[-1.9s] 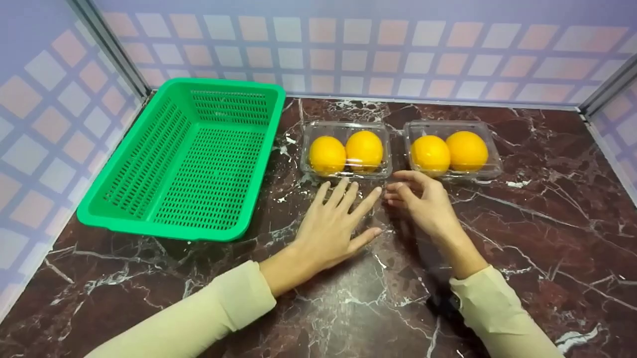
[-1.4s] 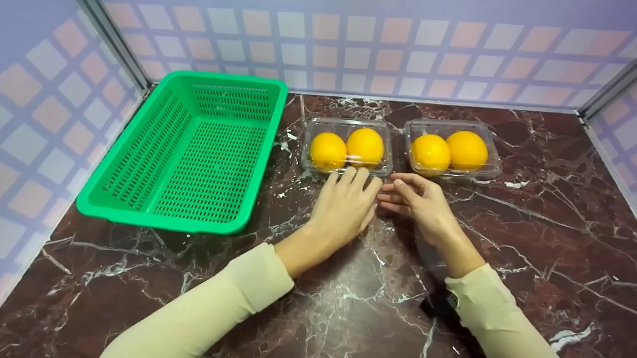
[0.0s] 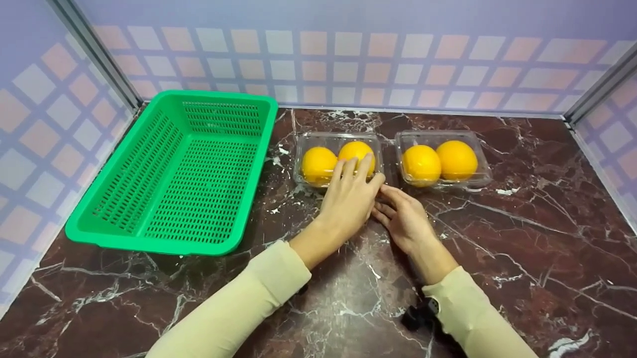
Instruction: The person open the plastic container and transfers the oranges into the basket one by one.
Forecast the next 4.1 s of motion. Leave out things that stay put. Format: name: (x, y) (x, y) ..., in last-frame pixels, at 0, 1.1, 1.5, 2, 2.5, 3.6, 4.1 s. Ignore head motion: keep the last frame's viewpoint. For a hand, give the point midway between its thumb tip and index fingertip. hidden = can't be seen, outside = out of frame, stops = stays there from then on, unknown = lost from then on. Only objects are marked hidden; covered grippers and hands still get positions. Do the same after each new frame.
left hand: (370, 186) (373, 179) (379, 180) (377, 178) (357, 175) (303, 178) (300, 178)

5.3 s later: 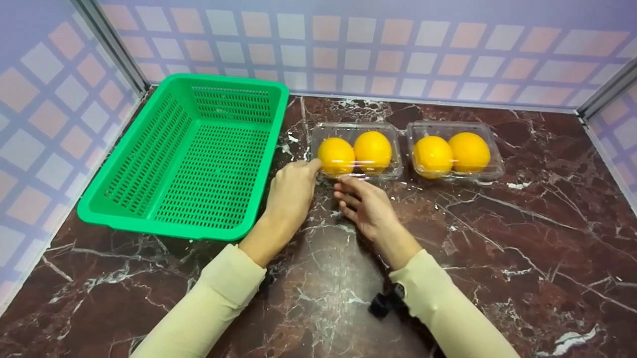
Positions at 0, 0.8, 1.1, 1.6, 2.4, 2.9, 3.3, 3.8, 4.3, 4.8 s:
left hand: (315, 167) (312, 167) (312, 166) (313, 167) (314, 166) (314, 157) (314, 149) (314, 148) (315, 157) (314, 171)
right hand: (338, 175) (311, 170) stops

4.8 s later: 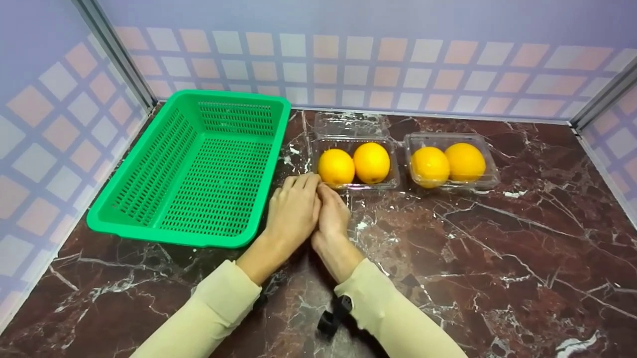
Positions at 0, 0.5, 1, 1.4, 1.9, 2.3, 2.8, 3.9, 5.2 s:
left hand: (314, 181) (314, 180) (316, 181) (320, 184) (322, 186) (330, 188) (329, 191) (330, 192) (352, 168)
right hand: (315, 179) (312, 180) (315, 180) (330, 184) (355, 189) (370, 192) (384, 180) (366, 200) (368, 199)

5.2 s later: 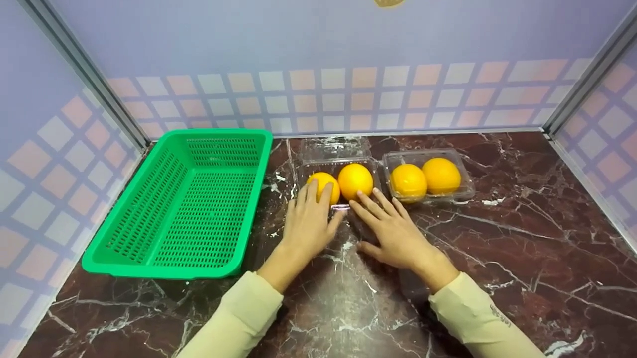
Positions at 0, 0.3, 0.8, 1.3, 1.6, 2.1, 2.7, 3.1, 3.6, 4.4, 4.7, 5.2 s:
orange: (322, 189) (322, 189) (322, 186) (324, 187) (323, 187) (324, 187) (324, 186) (324, 183) (322, 180) (317, 172) (319, 172) (312, 170)
left hand: (333, 191) (336, 180) (336, 181) (336, 185) (337, 184) (336, 180) (337, 182) (337, 178) (335, 174) (331, 166) (332, 168) (326, 168)

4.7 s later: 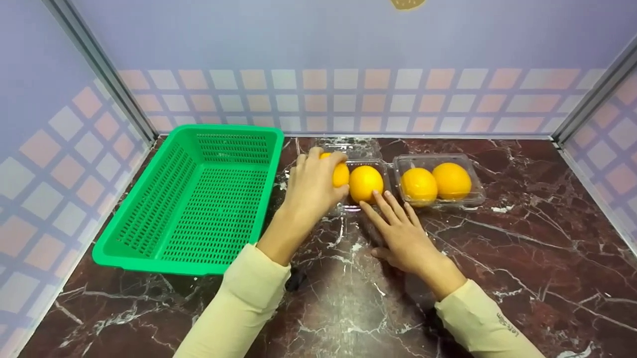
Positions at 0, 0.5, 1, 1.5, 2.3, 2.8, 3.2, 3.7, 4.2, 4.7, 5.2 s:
orange: (330, 172) (323, 170) (306, 172) (286, 170) (252, 172) (231, 187) (230, 203) (233, 217) (232, 228) (230, 237) (228, 241)
left hand: (343, 169) (337, 168) (321, 170) (300, 170) (265, 171) (243, 182) (241, 198) (245, 211) (243, 222) (241, 231) (242, 230)

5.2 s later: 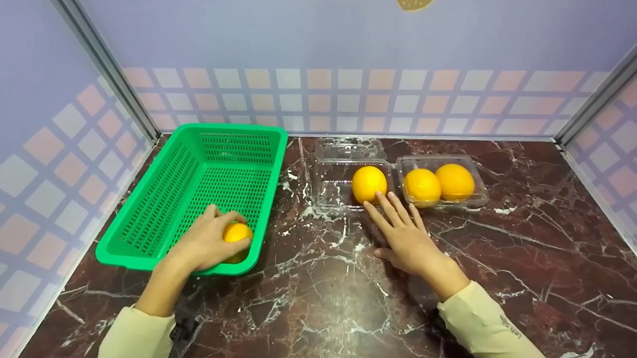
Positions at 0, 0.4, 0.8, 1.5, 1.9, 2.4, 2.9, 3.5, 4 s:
left hand: (246, 229) (246, 227) (246, 227) (247, 223) (240, 219) (244, 216) (273, 203) (359, 197) (377, 180)

